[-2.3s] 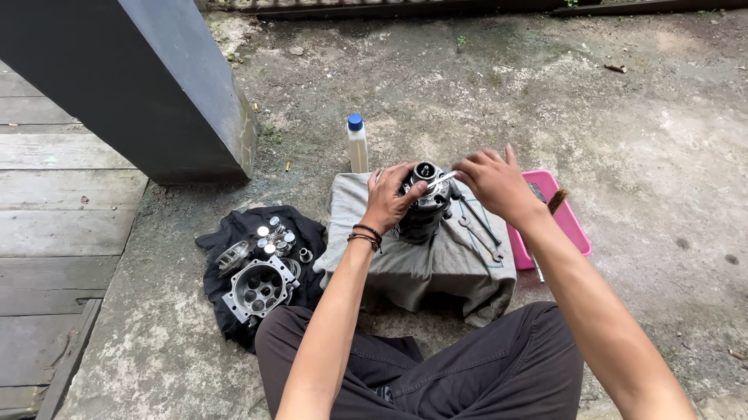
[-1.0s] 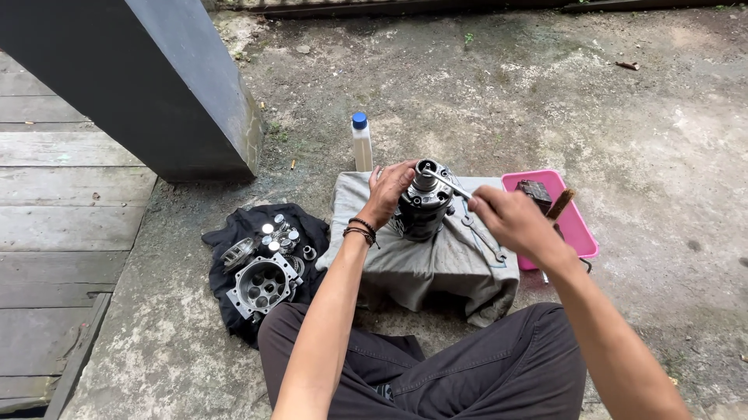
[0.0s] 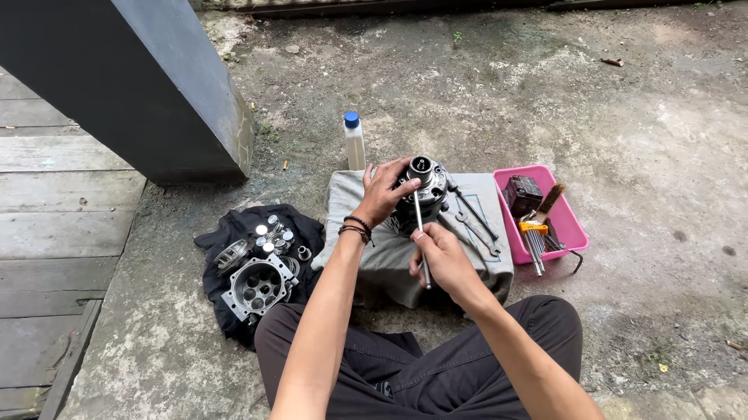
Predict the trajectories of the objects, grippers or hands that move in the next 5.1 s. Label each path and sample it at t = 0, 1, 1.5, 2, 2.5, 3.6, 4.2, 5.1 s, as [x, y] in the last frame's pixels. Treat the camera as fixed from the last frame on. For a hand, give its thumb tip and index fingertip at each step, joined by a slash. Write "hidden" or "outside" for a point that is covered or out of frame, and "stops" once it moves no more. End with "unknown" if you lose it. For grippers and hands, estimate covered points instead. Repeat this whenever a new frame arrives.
long silver wrench: [421, 233] [399, 229] [383, 229] [399, 231] [391, 233] [379, 223] [364, 218] [421, 240]
left hand: [419, 179]/[416, 158] [417, 177]/[416, 159] [416, 181]/[413, 158] [417, 177]/[420, 161] [420, 189]/[421, 184] [425, 201]/[428, 200] [414, 190]/[419, 190] [424, 189]/[428, 194]
right hand: [418, 233]/[412, 238] [397, 223]/[392, 227] [387, 220]/[382, 228] [389, 224]/[388, 238] [384, 220]/[385, 238] [369, 215]/[367, 228] [361, 202]/[353, 219] [411, 235]/[413, 250]

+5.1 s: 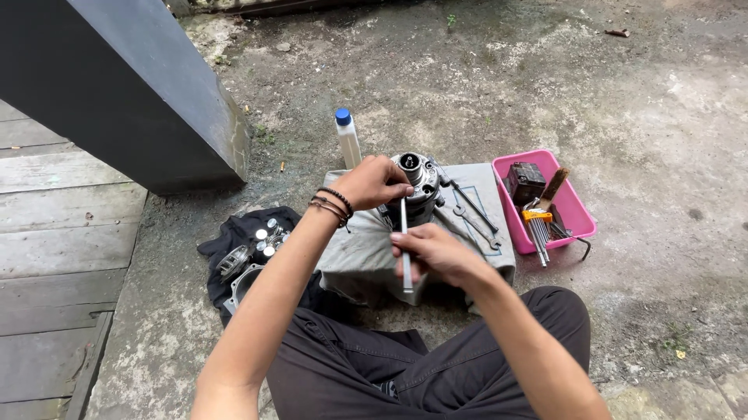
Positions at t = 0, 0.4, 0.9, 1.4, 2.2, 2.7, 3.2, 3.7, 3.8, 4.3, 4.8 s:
long silver wrench: [406, 241] [437, 173] [430, 159] [440, 169] [411, 240] [407, 241] [439, 172] [433, 162] [434, 162] [442, 173] [434, 226]
left hand: [405, 189]/[410, 193] [393, 188]/[400, 187] [400, 189]/[403, 187] [398, 177]/[403, 174] [394, 192]/[402, 188] [392, 193]/[404, 192] [399, 196]/[405, 189] [397, 194]/[401, 187] [399, 194]/[401, 187] [394, 184]/[397, 180] [397, 195]/[399, 190]
right hand: [395, 237]/[399, 252] [458, 171]/[457, 163] [442, 149]/[446, 145] [461, 172]/[463, 167] [411, 260]/[412, 253] [407, 269]/[405, 265] [468, 161]/[460, 159] [455, 144]/[452, 143] [458, 144]/[457, 144] [477, 175]/[474, 175] [456, 256]/[453, 256]

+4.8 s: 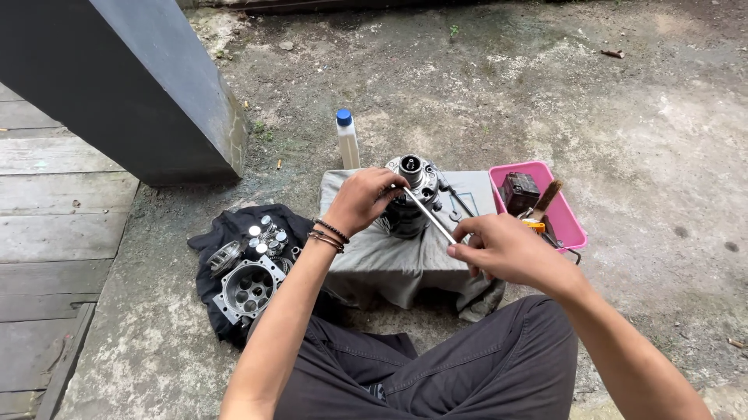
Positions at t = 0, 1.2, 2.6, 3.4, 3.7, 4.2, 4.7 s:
long silver wrench: [436, 223] [439, 164] [431, 224] [444, 174] [431, 161] [438, 170] [447, 192]
left hand: [400, 190]/[403, 185] [402, 190]/[406, 185] [397, 191]/[401, 186] [398, 193]/[401, 188] [397, 192]/[400, 187] [398, 190]/[401, 184] [399, 181]/[407, 169]
right hand: [457, 252]/[454, 253] [463, 167]/[458, 142] [443, 253]/[447, 260] [476, 167]/[478, 165] [450, 150]/[450, 151] [466, 159]/[469, 160] [478, 212]/[479, 211]

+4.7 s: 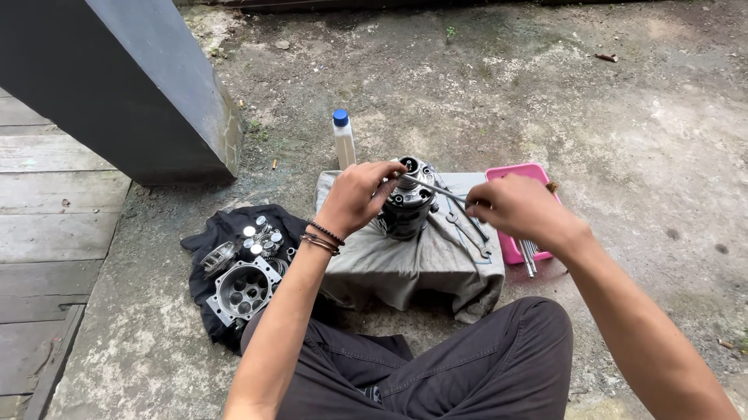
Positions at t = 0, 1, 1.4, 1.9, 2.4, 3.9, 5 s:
long silver wrench: [444, 192] [420, 240] [398, 241] [445, 218] [431, 162] [414, 238] [432, 162]
left hand: [397, 181]/[404, 169] [397, 189]/[406, 188] [393, 191]/[405, 190] [394, 193]/[406, 188] [396, 193]/[400, 190] [396, 194]/[402, 188] [392, 185]/[395, 179]
right hand: [475, 213]/[476, 212] [425, 276]/[427, 271] [387, 275]/[391, 278] [474, 243]/[468, 238] [457, 148]/[459, 145] [420, 289]/[426, 290] [468, 153]/[468, 152]

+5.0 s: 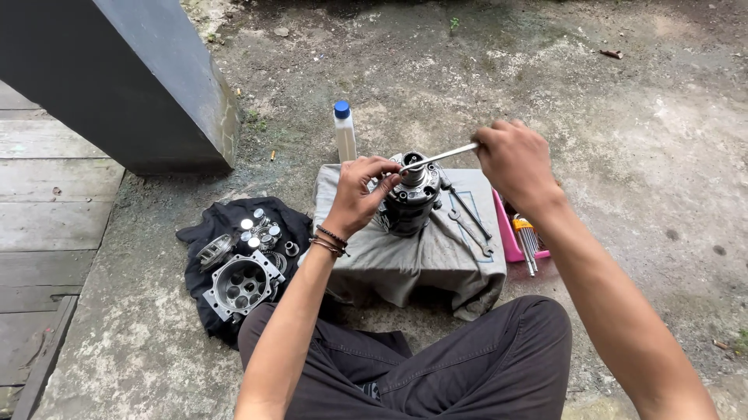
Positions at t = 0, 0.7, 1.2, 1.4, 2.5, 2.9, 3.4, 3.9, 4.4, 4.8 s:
long silver wrench: [444, 155] [434, 228] [430, 230] [456, 192] [449, 170] [445, 208] [415, 237] [453, 174] [439, 153] [441, 146]
right hand: [481, 146]/[481, 145] [443, 263]/[444, 261] [438, 271]/[437, 268] [492, 213]/[484, 207] [480, 175]/[481, 174] [469, 238]/[472, 233] [415, 286]/[412, 284] [488, 173]/[483, 165] [454, 153]/[460, 122] [462, 138]/[468, 122]

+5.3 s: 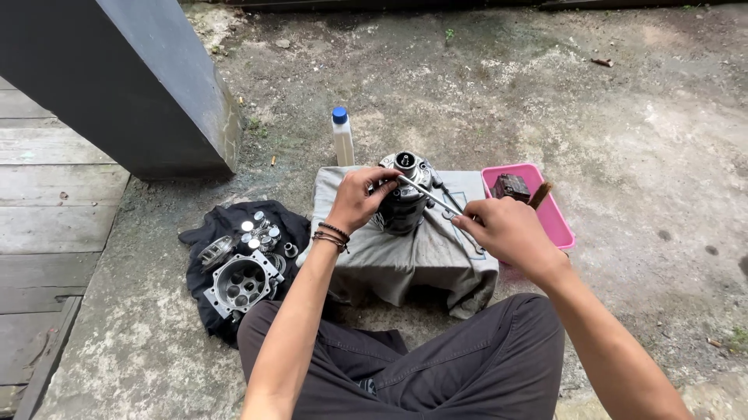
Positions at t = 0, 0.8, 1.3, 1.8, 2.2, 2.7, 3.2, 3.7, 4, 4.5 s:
long silver wrench: [438, 201] [439, 201] [435, 195] [429, 210] [430, 199] [440, 195] [433, 184] [430, 182] [427, 173] [431, 191]
left hand: [396, 183]/[401, 175] [398, 181]/[404, 171] [276, 346]/[265, 327] [226, 415]/[213, 397] [230, 380]/[225, 366] [379, 170]/[391, 156] [382, 165]/[396, 160] [376, 168]/[393, 156] [372, 161]/[392, 144] [385, 170]/[393, 167]
right hand: [459, 220]/[470, 229] [452, 225]/[461, 235] [449, 215]/[458, 223] [439, 221]/[452, 225] [448, 213]/[460, 215] [457, 209]/[464, 209] [448, 200]/[453, 195] [447, 204]/[454, 203] [443, 194]/[451, 186] [447, 212]/[453, 219]

